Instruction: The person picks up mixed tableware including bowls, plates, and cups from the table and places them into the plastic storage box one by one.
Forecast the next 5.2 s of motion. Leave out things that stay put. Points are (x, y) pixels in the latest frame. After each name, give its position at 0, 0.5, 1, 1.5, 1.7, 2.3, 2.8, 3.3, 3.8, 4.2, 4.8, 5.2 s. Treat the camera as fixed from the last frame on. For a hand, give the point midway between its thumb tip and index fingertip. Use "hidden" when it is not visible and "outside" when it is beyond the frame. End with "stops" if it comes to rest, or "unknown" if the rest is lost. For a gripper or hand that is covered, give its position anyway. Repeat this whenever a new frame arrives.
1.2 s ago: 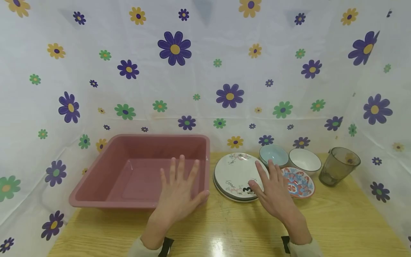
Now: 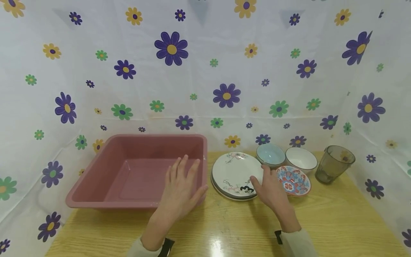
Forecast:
white plate with floral cartoon print: (238, 174) (238, 174) (238, 174) (239, 175) (239, 174) (239, 173) (241, 173) (240, 173) (241, 174) (242, 173) (247, 169) (253, 166)
right hand: (248, 169) (252, 174) (251, 177) (253, 177) (252, 176) (250, 176) (252, 174) (253, 170) (254, 171) (255, 171) (261, 168) (267, 166)

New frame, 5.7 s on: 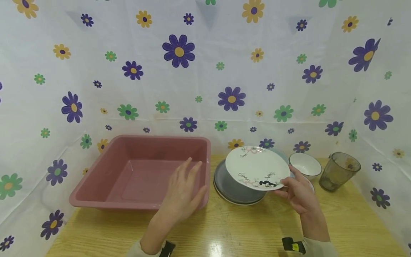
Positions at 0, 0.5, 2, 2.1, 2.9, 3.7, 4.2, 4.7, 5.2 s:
white plate with floral cartoon print: (258, 168) (258, 166) (250, 176) (249, 178) (250, 180) (247, 177) (243, 176) (238, 175) (234, 174)
left hand: (197, 172) (199, 168) (209, 168) (211, 168) (213, 171) (211, 174) (207, 172) (201, 168) (198, 168)
right hand: (273, 169) (274, 167) (268, 167) (267, 168) (267, 169) (266, 167) (262, 166) (258, 165) (255, 166)

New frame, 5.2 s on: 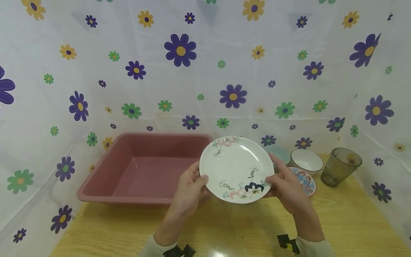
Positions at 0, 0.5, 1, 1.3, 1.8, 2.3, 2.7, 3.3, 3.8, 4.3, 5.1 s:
white plate with floral cartoon print: (236, 170) (232, 169) (225, 167) (219, 165) (206, 157) (183, 148) (167, 145) (153, 147) (149, 152) (144, 157) (143, 163)
left hand: (201, 164) (198, 163) (189, 161) (185, 159) (173, 155) (152, 151) (138, 151) (127, 153) (126, 156) (126, 159) (126, 164)
right hand: (257, 162) (253, 162) (246, 158) (241, 155) (231, 157) (211, 165) (206, 168) (199, 171) stops

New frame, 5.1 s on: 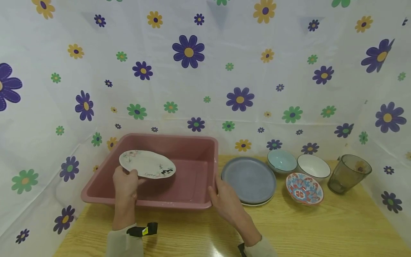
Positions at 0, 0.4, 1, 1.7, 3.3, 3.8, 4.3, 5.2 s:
white plate with floral cartoon print: (148, 164) (149, 166) (148, 167) (149, 168) hidden (147, 176) stops

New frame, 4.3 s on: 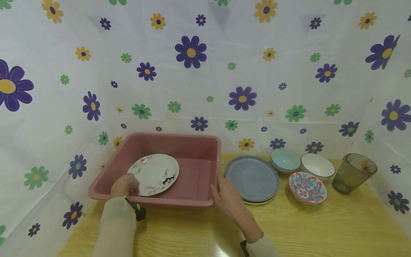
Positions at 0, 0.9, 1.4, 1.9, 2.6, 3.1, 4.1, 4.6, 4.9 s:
right hand: (205, 176) (205, 177) (205, 176) (205, 176) (205, 176) (211, 172) (233, 170) (247, 169) (252, 170)

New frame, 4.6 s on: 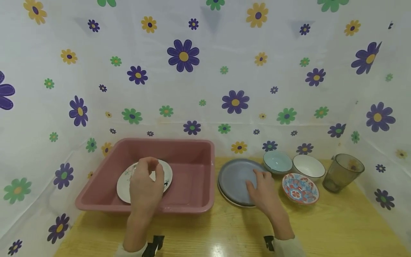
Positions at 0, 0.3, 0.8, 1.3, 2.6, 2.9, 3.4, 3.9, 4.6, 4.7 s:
left hand: (155, 162) (163, 164) (192, 174) (199, 177) stops
right hand: (242, 172) (246, 173) (252, 174) (254, 177) (259, 183) (259, 185) (259, 183) stops

